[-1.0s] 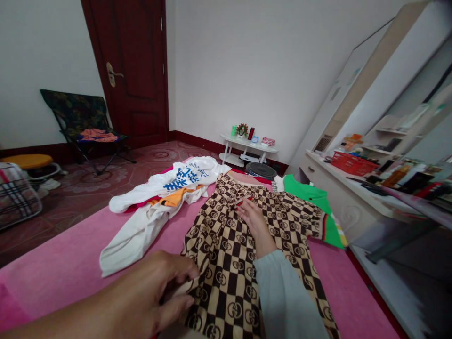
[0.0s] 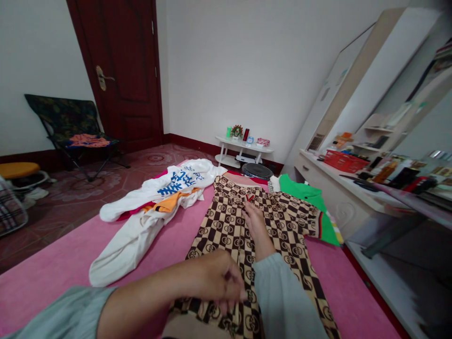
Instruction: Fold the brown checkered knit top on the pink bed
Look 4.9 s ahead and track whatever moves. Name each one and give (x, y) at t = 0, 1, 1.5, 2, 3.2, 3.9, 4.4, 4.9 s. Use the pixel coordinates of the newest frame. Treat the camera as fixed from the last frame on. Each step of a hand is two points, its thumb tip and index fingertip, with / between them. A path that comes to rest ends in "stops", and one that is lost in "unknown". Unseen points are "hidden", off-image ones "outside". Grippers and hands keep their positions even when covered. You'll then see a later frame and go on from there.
brown checkered and red knit top: (244, 243) (245, 233) (242, 234) (242, 231) (241, 252) (255, 259) (256, 257) (238, 263)
left hand: (246, 294)/(246, 303) (232, 230)/(232, 217) (232, 228)/(233, 217) (231, 233)/(229, 213) (231, 233)/(231, 216) (231, 230)/(228, 215) (230, 230)/(228, 215) (225, 225)/(225, 210)
right hand: (245, 203)/(245, 202) (238, 189)/(238, 185) (234, 182)/(233, 175) (236, 181)/(237, 177) (242, 227)/(234, 215) (316, 227)/(319, 220) (307, 207)/(305, 211) (259, 243)/(260, 225)

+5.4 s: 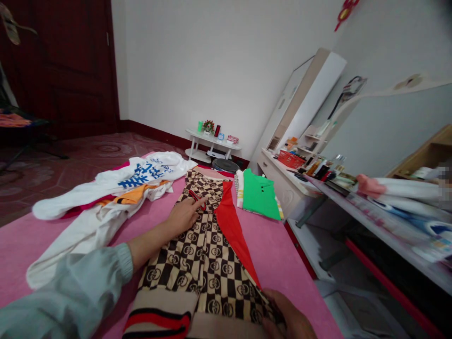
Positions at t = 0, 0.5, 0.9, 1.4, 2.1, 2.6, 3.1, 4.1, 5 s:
brown checkered and red knit top: (205, 247) (204, 251) (198, 240) (202, 226) (203, 223) (200, 222) (202, 225) (205, 228) (201, 223)
left hand: (198, 213)/(207, 197) (207, 193)/(209, 195) (198, 192)/(201, 195) (197, 201)/(201, 198) (197, 201)/(198, 191) (192, 192)/(201, 185) (205, 196)/(204, 204) (207, 207)/(217, 199) (206, 205)/(211, 205)
right hand: (266, 319)/(257, 294) (244, 293)/(237, 288) (191, 331)/(186, 316) (225, 190)/(223, 186) (215, 180)/(217, 173) (212, 179)/(209, 178) (217, 197)/(217, 196) (226, 183)/(227, 184) unknown

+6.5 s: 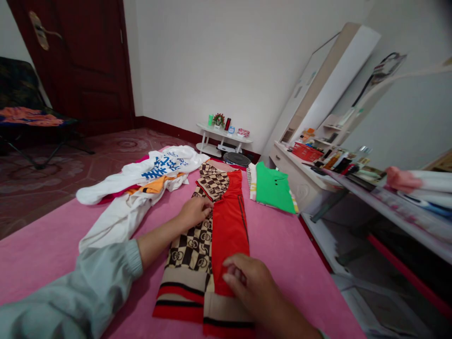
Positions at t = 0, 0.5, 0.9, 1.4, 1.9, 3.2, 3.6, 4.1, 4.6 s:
brown checkered and red knit top: (212, 235) (216, 230) (213, 225) (210, 218) (213, 213) (209, 223) (210, 231) (209, 230) (217, 225)
left hand: (209, 210)/(214, 207) (221, 195)/(220, 189) (218, 187)/(215, 182) (213, 180)/(209, 175) unknown
right hand: (228, 272)/(223, 273) (213, 264)/(210, 262) (208, 255)/(202, 257) (202, 247)/(203, 223) (208, 237)/(212, 217) (212, 237)/(211, 221) (250, 247)/(235, 236) (241, 268)/(227, 268) unknown

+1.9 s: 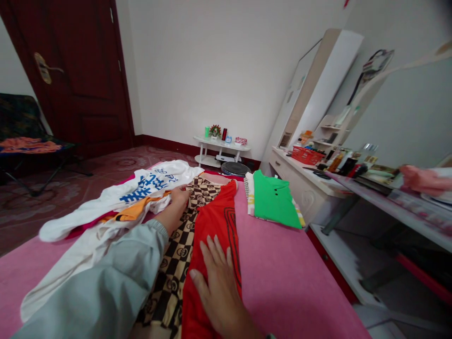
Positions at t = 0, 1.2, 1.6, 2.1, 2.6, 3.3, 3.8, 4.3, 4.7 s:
brown checkered and red knit top: (199, 240) (196, 252) (193, 266) (194, 264) (189, 268) (213, 226) (210, 228) (209, 236) (205, 271)
right hand: (192, 275)/(199, 245) (196, 274)/(198, 250) (246, 284)/(226, 269) (233, 320)/(215, 320) unknown

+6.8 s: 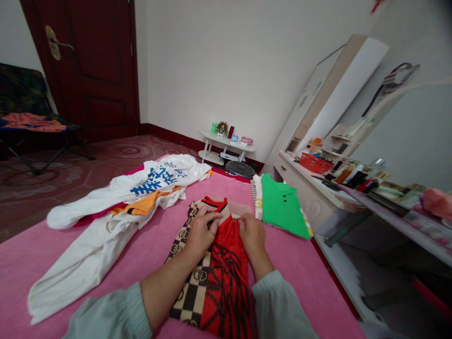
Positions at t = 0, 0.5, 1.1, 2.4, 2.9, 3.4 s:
brown checkered and red knit top: (215, 264) (214, 268) (204, 262) (214, 268) (205, 251) (198, 208)
left hand: (217, 219)/(224, 216) (226, 227)/(228, 206) (188, 203)/(191, 194) (200, 273)/(215, 246) (187, 229)/(189, 226) (222, 235)/(232, 232)
right hand: (243, 220)/(240, 221) (234, 219)/(235, 206) (233, 224)/(227, 217) (200, 214)/(207, 217) (216, 201)/(216, 199) (234, 199)/(237, 198)

